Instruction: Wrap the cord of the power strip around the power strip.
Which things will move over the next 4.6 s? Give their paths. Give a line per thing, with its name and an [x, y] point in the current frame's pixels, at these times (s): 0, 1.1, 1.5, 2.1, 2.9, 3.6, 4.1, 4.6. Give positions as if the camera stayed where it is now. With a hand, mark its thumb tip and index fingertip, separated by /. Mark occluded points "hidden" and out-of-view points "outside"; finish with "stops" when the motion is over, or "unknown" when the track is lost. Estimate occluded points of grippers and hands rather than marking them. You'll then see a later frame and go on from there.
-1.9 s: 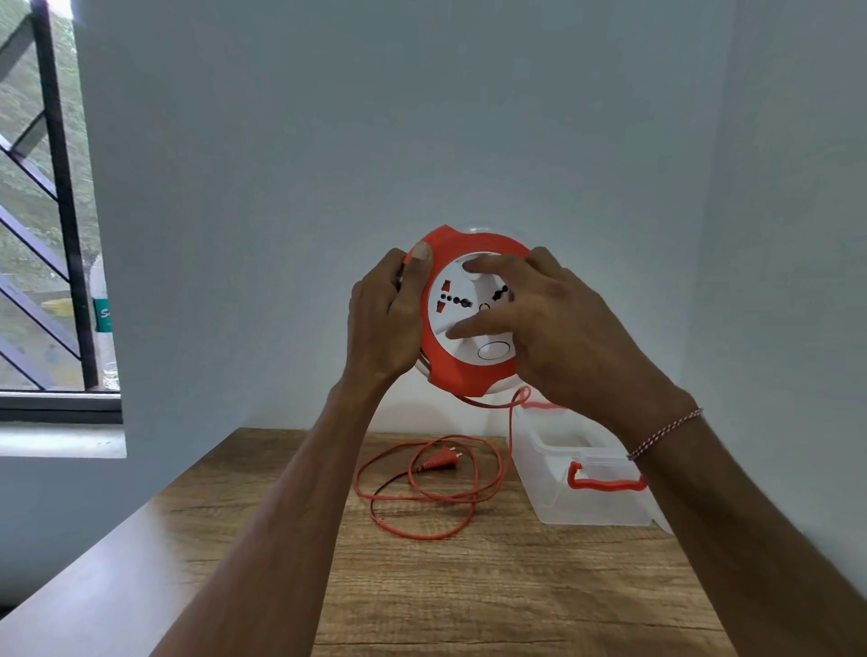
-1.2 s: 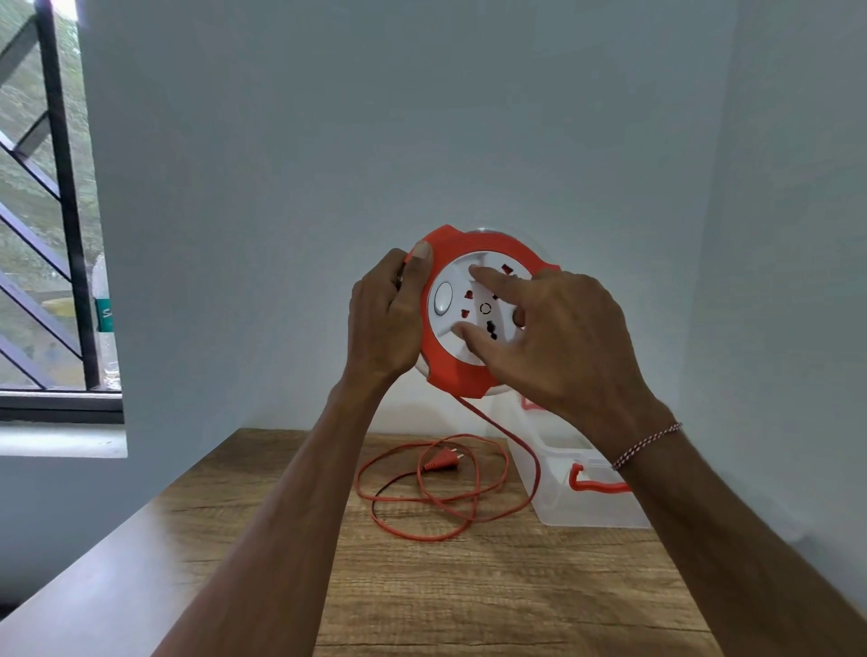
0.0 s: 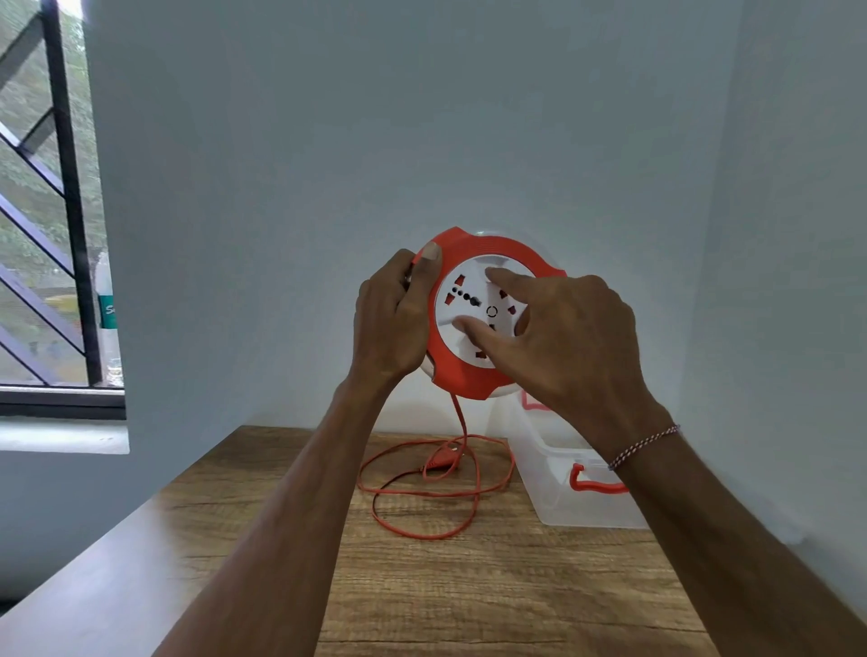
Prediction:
right hand: [459, 314]/[493, 262] [477, 369]/[464, 306] [455, 316]/[492, 267] [498, 367]/[464, 318] [457, 327]/[488, 269] [497, 378]/[461, 322] [475, 350]/[474, 286] [490, 318]/[493, 287]

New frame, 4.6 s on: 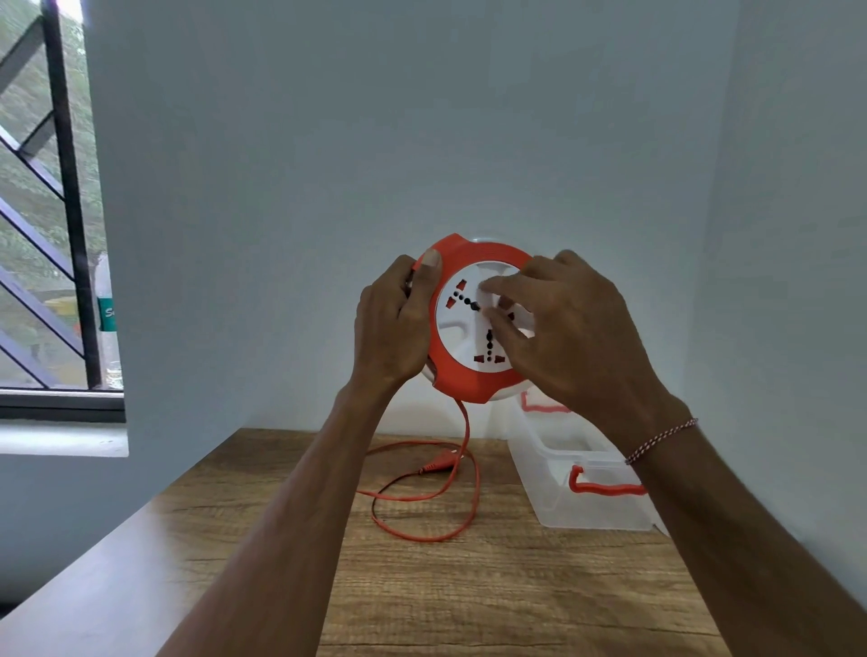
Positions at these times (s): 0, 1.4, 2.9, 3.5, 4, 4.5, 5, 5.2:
right hand: [488, 320]/[491, 289] [457, 319]/[495, 275] [457, 325]/[493, 274] [493, 358]/[466, 318] [477, 350]/[466, 284] [457, 337]/[490, 278] [471, 327]/[491, 286] [497, 366]/[469, 330]

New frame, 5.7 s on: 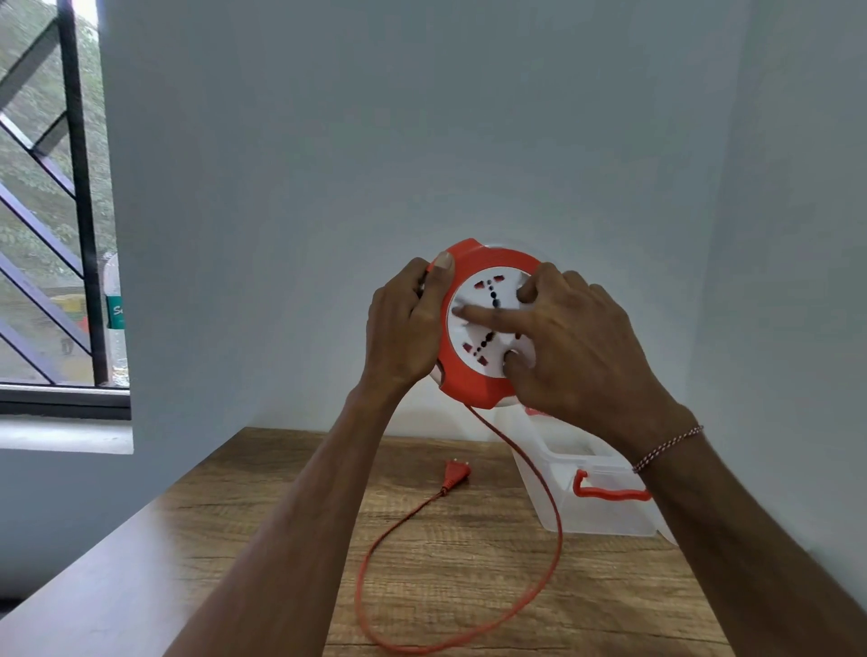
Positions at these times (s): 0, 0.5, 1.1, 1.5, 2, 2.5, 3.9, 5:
right hand: [492, 368]/[474, 302] [469, 314]/[515, 275] [495, 384]/[469, 318] [477, 353]/[483, 291] [466, 328]/[503, 279] [505, 368]/[469, 326] [485, 328]/[491, 301] [465, 329]/[506, 280]

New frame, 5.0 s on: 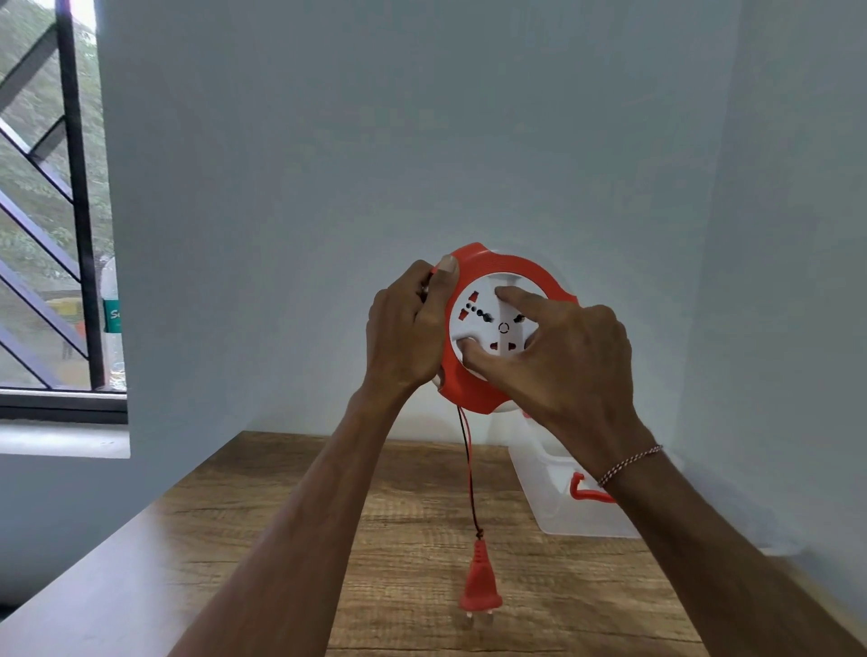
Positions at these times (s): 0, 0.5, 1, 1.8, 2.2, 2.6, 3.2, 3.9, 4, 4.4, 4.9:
red and white round power strip reel: [501, 328] [492, 322] [496, 328] [504, 330] [519, 329] [510, 327] [496, 322] [507, 332] [507, 332] [494, 319] [536, 329]
left hand: [444, 258]/[449, 289] [431, 257]/[442, 281] [440, 261]/[447, 283] [445, 262]/[454, 296] [458, 264]/[463, 290] [444, 263]/[453, 289] [431, 261]/[443, 285] [443, 262]/[452, 300] [443, 262]/[452, 298] [421, 263]/[440, 292] [454, 271]/[476, 296]
right hand: [462, 333]/[503, 284] [504, 341]/[489, 315] [492, 390]/[467, 329] [467, 335]/[504, 288] [483, 312]/[542, 290] [499, 340]/[489, 296] [490, 362]/[470, 299] [471, 344]/[504, 288] [473, 343]/[506, 284] [496, 313]/[511, 271] [571, 331]/[558, 325]

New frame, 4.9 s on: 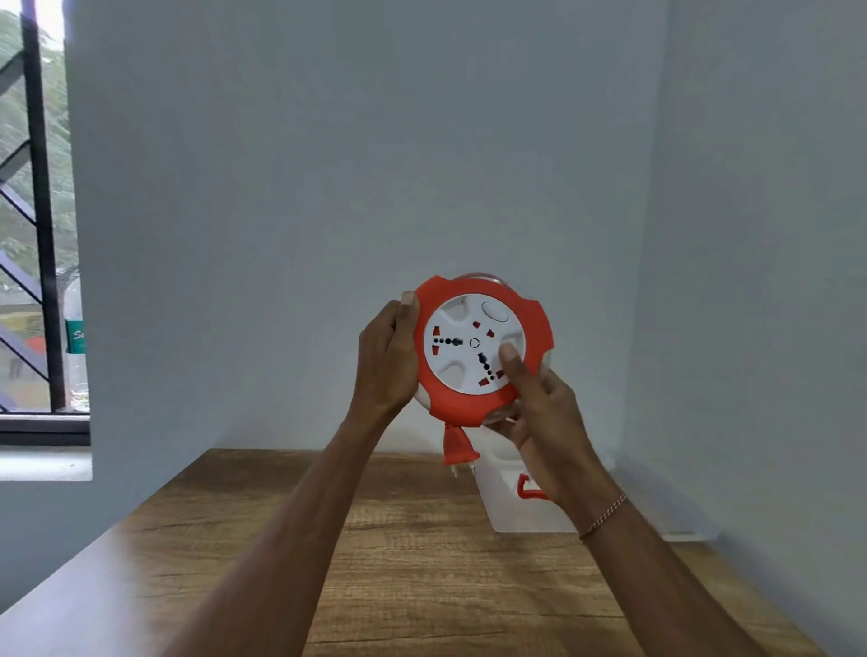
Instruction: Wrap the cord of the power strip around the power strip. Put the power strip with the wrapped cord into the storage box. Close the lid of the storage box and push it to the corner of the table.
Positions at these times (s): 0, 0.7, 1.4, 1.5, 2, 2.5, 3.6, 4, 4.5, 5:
red and white round power strip reel: [478, 348] [555, 367] [637, 380] [635, 380] [564, 383] [493, 385] [427, 496] [422, 496] [438, 493] [438, 493]
clear storage box with red handles: [519, 488] [519, 488] [527, 477] [525, 479] [467, 504] [448, 524] stops
left hand: [406, 297]/[428, 319] [436, 333]/[469, 368] [576, 477]/[553, 458] [575, 484]/[542, 468] [436, 469]/[410, 458] [358, 470]/[359, 439] [362, 443]/[365, 429] [366, 440]/[365, 426] [498, 434]/[478, 402] [579, 440]/[548, 405]
right hand: [504, 351]/[498, 344] [550, 360]/[566, 344] [637, 361]/[639, 355] [636, 362]/[635, 355] [565, 363]/[566, 359] [521, 349]/[511, 363] [435, 474]/[436, 479] [430, 469]/[469, 489] [625, 498]/[601, 467] [650, 531]/[631, 505]

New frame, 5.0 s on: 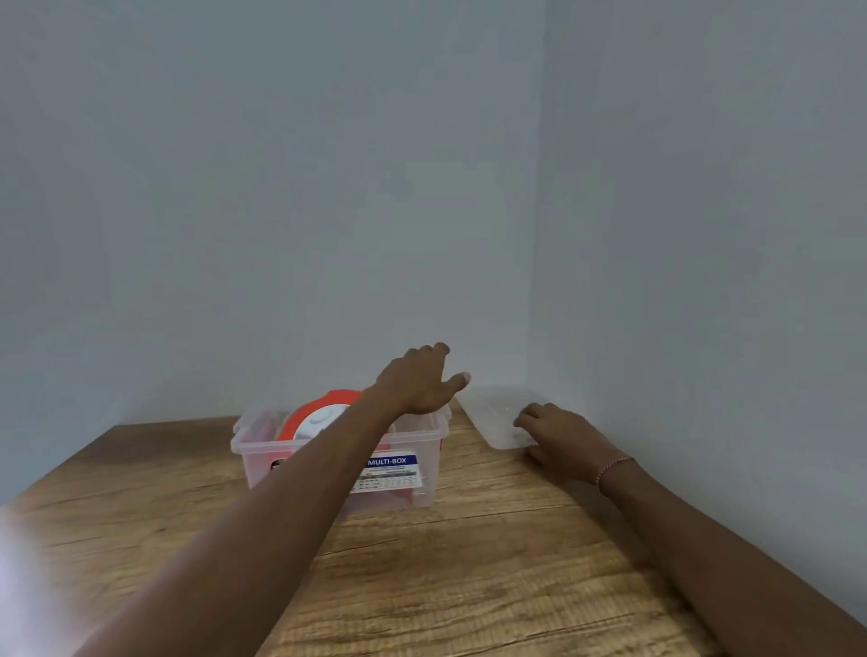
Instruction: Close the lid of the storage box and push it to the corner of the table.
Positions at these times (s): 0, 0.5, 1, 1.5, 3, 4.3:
clear plastic box lid: [504, 416] [445, 335] [328, 302] [288, 400] [287, 428] [275, 433]
left hand: [467, 374]/[445, 347] [417, 359]/[400, 310] [287, 259]/[285, 273] [265, 375]/[267, 395] [275, 400]/[254, 412] [284, 419]/[275, 402]
right hand: [532, 446]/[519, 426] [518, 355]/[505, 340] [474, 263]/[481, 249] [426, 357]/[432, 346] [413, 402]/[428, 402] [426, 402]/[426, 387]

